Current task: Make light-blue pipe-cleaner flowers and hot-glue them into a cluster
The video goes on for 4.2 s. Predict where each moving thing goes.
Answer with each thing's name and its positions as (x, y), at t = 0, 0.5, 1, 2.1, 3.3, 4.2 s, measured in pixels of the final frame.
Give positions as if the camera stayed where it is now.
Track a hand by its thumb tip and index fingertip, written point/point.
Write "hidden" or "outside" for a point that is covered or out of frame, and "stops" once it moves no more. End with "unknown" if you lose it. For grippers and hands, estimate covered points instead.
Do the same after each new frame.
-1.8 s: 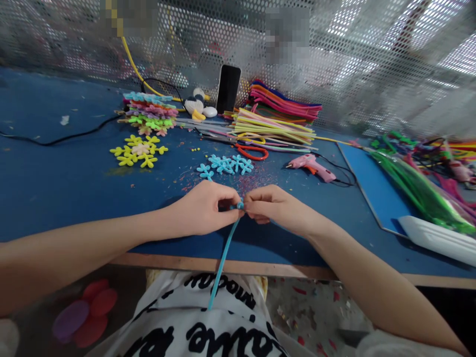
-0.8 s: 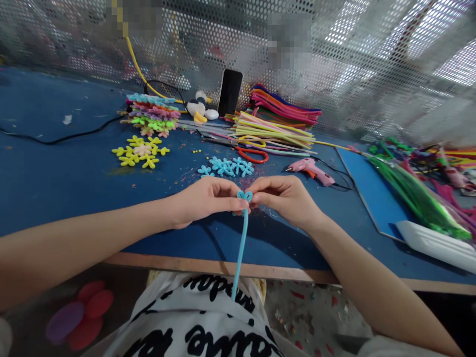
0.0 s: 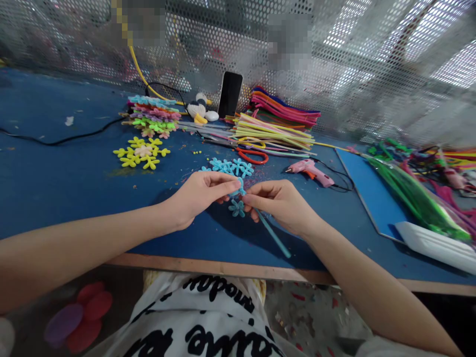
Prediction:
light-blue pipe cleaner: (242, 191) (241, 190) (239, 203) (242, 190) stops
left hand: (247, 189)/(241, 190) (244, 193)/(239, 193) (249, 204)/(238, 209) (237, 196)/(223, 183) (244, 196)/(236, 197) (243, 199)/(237, 203)
right hand: (241, 200)/(245, 207) (243, 193)/(243, 202) (243, 206)/(240, 213) (240, 194)/(247, 205) (241, 195)/(243, 203) (252, 193)/(246, 199)

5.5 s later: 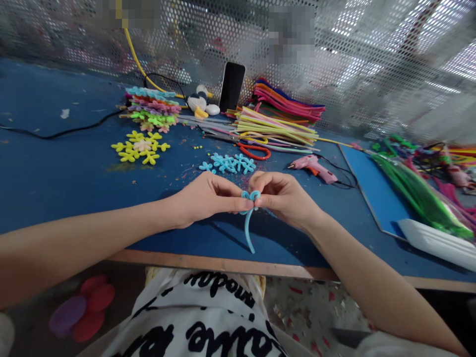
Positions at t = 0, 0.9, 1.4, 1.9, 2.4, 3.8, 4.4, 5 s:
light-blue pipe cleaner: (251, 200) (239, 203) (248, 201) (249, 217) (240, 208) (244, 188) (241, 198) (245, 199)
left hand: (259, 213)/(249, 209) (240, 209)/(233, 212) (250, 209)/(239, 212) (256, 229)/(242, 226) (242, 211)/(234, 212) (251, 191)/(242, 185) (242, 200)/(240, 201) (244, 194)/(241, 198)
right hand: (253, 205)/(256, 196) (248, 205)/(245, 208) (259, 205)/(251, 194) (259, 216)/(252, 217) (240, 209)/(248, 214) (246, 192)/(245, 191) (243, 204)/(242, 206) (244, 201)/(248, 206)

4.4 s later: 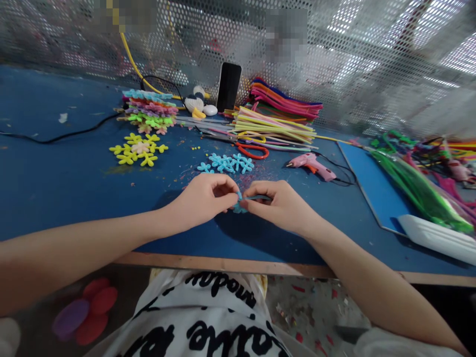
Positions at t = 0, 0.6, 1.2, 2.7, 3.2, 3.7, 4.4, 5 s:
light-blue pipe cleaner: (239, 197) (243, 198) (244, 189) (239, 184) (240, 190) (241, 190) (244, 198) (247, 205)
left hand: (240, 199)/(239, 200) (242, 194)/(239, 197) (243, 192)/(238, 183) (248, 191)/(238, 187) (242, 194)/(234, 197) (244, 197)/(237, 199) (247, 202)/(241, 204) (256, 206)/(248, 207)
right hand: (242, 203)/(241, 206) (242, 201)/(246, 205) (246, 193)/(250, 197) (245, 186)/(246, 196) (252, 185)/(251, 197) (252, 192)/(246, 190) (255, 191)/(254, 199) (257, 197)/(255, 201)

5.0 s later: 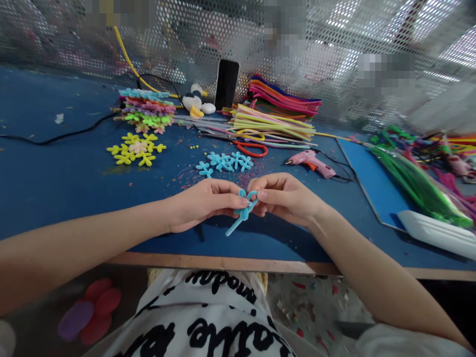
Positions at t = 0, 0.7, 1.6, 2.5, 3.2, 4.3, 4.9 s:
light-blue pipe cleaner: (246, 203) (244, 203) (238, 196) (239, 195) (238, 211) (240, 202) (239, 181)
left hand: (255, 205)/(247, 206) (253, 212)/(244, 211) (240, 201)/(229, 205) (237, 198)/(230, 201) (250, 209)/(241, 210) (252, 204)/(239, 207) (245, 186)/(239, 186)
right hand: (256, 196)/(254, 199) (252, 204)/(249, 200) (241, 202)/(242, 197) (240, 201)/(244, 199) (254, 202)/(243, 207) (249, 200)/(243, 198) (245, 191)/(241, 176)

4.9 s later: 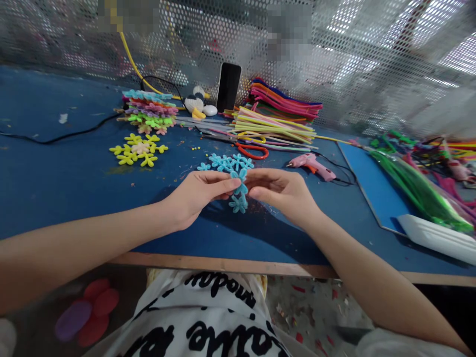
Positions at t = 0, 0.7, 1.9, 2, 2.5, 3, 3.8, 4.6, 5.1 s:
light-blue pipe cleaner: (240, 182) (240, 185) (237, 186) (237, 184) (240, 183) (243, 188) (241, 194) stops
left hand: (246, 188)/(240, 188) (242, 186)/(242, 175) (248, 189)/(238, 193) (247, 186)/(239, 192) (249, 191)/(240, 191) (246, 193)/(242, 178) (245, 198)/(238, 199) stops
right hand: (246, 193)/(242, 178) (248, 186)/(240, 189) (241, 198)/(238, 198) (240, 203)/(239, 201) (254, 186)/(244, 184) (251, 195)/(253, 203) (249, 195)/(251, 202) (248, 195)/(248, 199) (245, 192)/(245, 193)

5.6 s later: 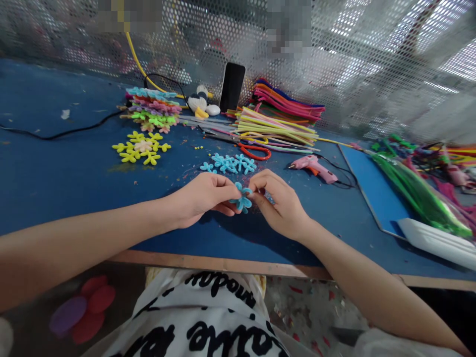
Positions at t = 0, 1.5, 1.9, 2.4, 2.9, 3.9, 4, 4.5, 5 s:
light-blue pipe cleaner: (243, 196) (244, 192) (243, 208) (244, 191) (244, 205) (244, 197) (244, 197) (245, 187) (246, 190)
left hand: (244, 196)/(238, 200) (243, 196)/(237, 198) (243, 206)/(239, 210) (242, 193)/(237, 195) (243, 203)/(238, 207) (244, 196)/(239, 200) (244, 197)/(239, 202) (248, 196)/(241, 194) (254, 196)/(246, 190)
right hand: (251, 192)/(251, 198) (246, 196)/(245, 195) (250, 206)/(246, 208) (246, 193)/(247, 195) (253, 206)/(246, 208) (252, 198)/(242, 193) (253, 199)/(241, 194) (255, 186)/(247, 179) (252, 187)/(249, 185)

